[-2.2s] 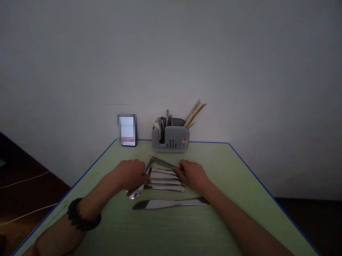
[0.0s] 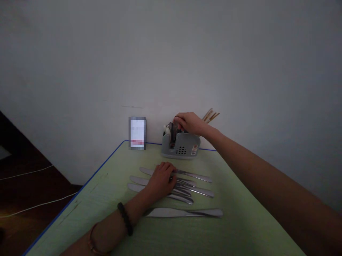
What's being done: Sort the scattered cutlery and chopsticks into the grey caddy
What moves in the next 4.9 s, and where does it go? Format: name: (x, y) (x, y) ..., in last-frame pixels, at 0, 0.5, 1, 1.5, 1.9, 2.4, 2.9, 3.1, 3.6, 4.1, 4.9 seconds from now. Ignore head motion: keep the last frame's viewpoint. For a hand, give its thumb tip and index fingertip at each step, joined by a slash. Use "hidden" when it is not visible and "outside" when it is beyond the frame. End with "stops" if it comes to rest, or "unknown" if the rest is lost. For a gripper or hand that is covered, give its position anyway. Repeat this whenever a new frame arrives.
steel table knife: (183, 173) (183, 173) (183, 173) (183, 173) (194, 180) (196, 165) (209, 133) (207, 106) (183, 122) stops
left hand: (174, 175)/(176, 173) (174, 176)/(176, 173) (175, 176)/(176, 174) (174, 175)/(177, 168) (176, 175)/(176, 171) (173, 166)/(173, 167) (169, 165)/(172, 154) (169, 168)/(173, 158) (169, 169)/(174, 163) stops
right hand: (175, 119)/(176, 126) (177, 125)/(174, 120) (195, 174)/(194, 173) (196, 177)/(199, 176) (207, 183)/(208, 186) (214, 161)/(205, 160) (226, 116)/(214, 121) (225, 86)/(210, 95) (180, 108)/(181, 115) (181, 119)/(184, 121) (183, 109)/(183, 109)

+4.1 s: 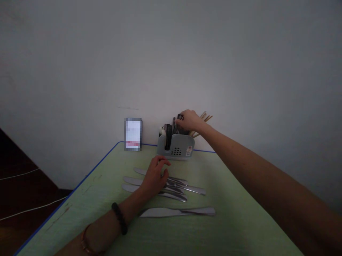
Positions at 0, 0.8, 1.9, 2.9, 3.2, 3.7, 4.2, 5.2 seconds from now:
steel table knife: (180, 186) (180, 186) hidden (179, 186) (179, 183) (185, 163) (188, 150) (189, 144)
left hand: (165, 170)/(170, 165) (164, 170)/(170, 165) (165, 170)/(169, 166) (169, 175)/(169, 175) (171, 174)/(166, 177) (171, 167)/(165, 170) (171, 162)/(168, 170) (164, 162)/(165, 164)
right hand: (176, 121)/(179, 122) (179, 111)/(178, 112) (185, 123)/(183, 120) (185, 190)/(184, 187) (187, 184)/(188, 187) (197, 163)/(197, 160) (207, 133)/(195, 140) (204, 128)/(204, 134)

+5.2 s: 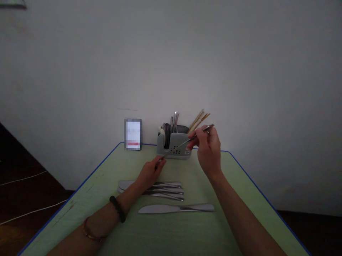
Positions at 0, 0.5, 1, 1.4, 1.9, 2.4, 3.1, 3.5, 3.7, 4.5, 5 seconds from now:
steel table knife: (186, 142) (179, 111) (177, 125) (176, 126) (175, 125) (177, 125) hidden hidden hidden hidden hidden
steel table knife: (176, 208) (176, 208) (176, 208) (176, 208) (176, 208) (176, 208) (176, 208) (176, 208) (176, 208) (175, 187) (175, 186)
left hand: (163, 160)/(165, 162) (166, 162)/(167, 171) (167, 164)/(168, 173) (167, 164)/(168, 174) (167, 164)/(168, 174) (167, 164)/(168, 174) (168, 164)/(168, 174) (168, 168)/(167, 175) (169, 171)/(166, 177) (156, 179)/(159, 177) (168, 174)/(170, 172)
right hand: (198, 125)/(199, 130) (182, 92)/(183, 96) (176, 117)/(178, 117) (174, 117)/(174, 119) (174, 118)/(174, 119) (177, 118)/(180, 113) (173, 123)/(178, 117) (182, 150)/(180, 140) (185, 171)/(182, 169) (180, 175)/(178, 170) (182, 175)/(183, 167)

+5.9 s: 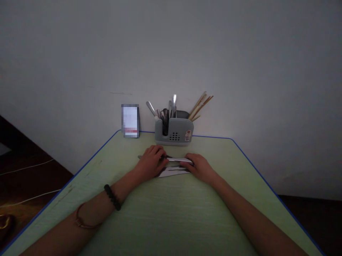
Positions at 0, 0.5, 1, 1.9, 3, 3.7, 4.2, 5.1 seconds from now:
steel table knife: hidden (172, 151) (170, 156) (170, 151) (171, 155) (176, 145) (187, 94) (171, 108)
left hand: (167, 160)/(166, 157) (160, 155)/(159, 149) (159, 156)/(158, 154) (156, 159)/(158, 153) (156, 153)/(156, 150) (158, 154)/(155, 155) (160, 158)/(158, 155) (160, 157)/(158, 155)
right hand: (180, 162)/(185, 165) (195, 149)/(192, 150) (185, 155)/(186, 157) (190, 152)/(189, 152) (186, 154)/(186, 155) (191, 137)/(189, 138) (199, 77)/(194, 81) (170, 102)/(172, 98)

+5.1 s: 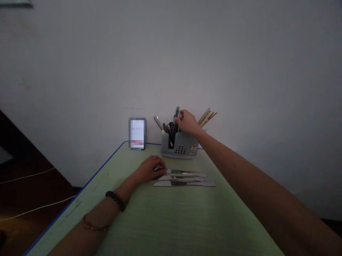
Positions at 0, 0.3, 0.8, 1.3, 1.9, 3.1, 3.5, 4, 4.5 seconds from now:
left hand: (166, 171)/(164, 168) (165, 171)/(163, 168) (166, 171)/(164, 168) (166, 171)/(164, 168) (166, 171)/(164, 168) (165, 169)/(164, 168) (165, 168)/(163, 167) (169, 171)/(166, 166) (167, 164)/(167, 163)
right hand: (177, 118)/(178, 114) (176, 115)/(180, 114) (172, 121)/(175, 120) (173, 121)/(175, 120) (171, 121)/(174, 121) (183, 163)/(180, 157) (179, 170)/(184, 170) (178, 169)/(184, 171) (180, 167)/(183, 171)

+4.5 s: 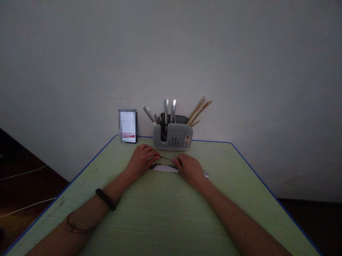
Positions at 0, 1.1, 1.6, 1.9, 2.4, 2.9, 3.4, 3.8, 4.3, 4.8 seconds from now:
steel table knife: (169, 169) (169, 169) (170, 167) (169, 167) (168, 166) (167, 167) (167, 167) (167, 165) (167, 165) (170, 159)
steel table knife: (178, 171) (178, 171) (172, 169) (171, 169) (170, 168) (168, 169) (169, 169) (168, 168) (168, 169) (168, 165)
left hand: (159, 157)/(159, 156) (165, 179)/(169, 160) (164, 166)/(163, 163) (166, 168)/(156, 165) (164, 167)/(160, 159) (158, 169)/(158, 160) (159, 167)/(157, 157) (159, 168)/(157, 161) (160, 171)/(159, 160) (152, 166)/(156, 145)
right hand: (173, 160)/(177, 163) (184, 155)/(186, 159) (171, 171)/(178, 164) (171, 170)/(179, 166) (172, 166)/(178, 163) (175, 162)/(178, 164) (176, 162)/(180, 163) (175, 164)/(181, 165) (174, 165)/(179, 165) (177, 158)/(181, 160)

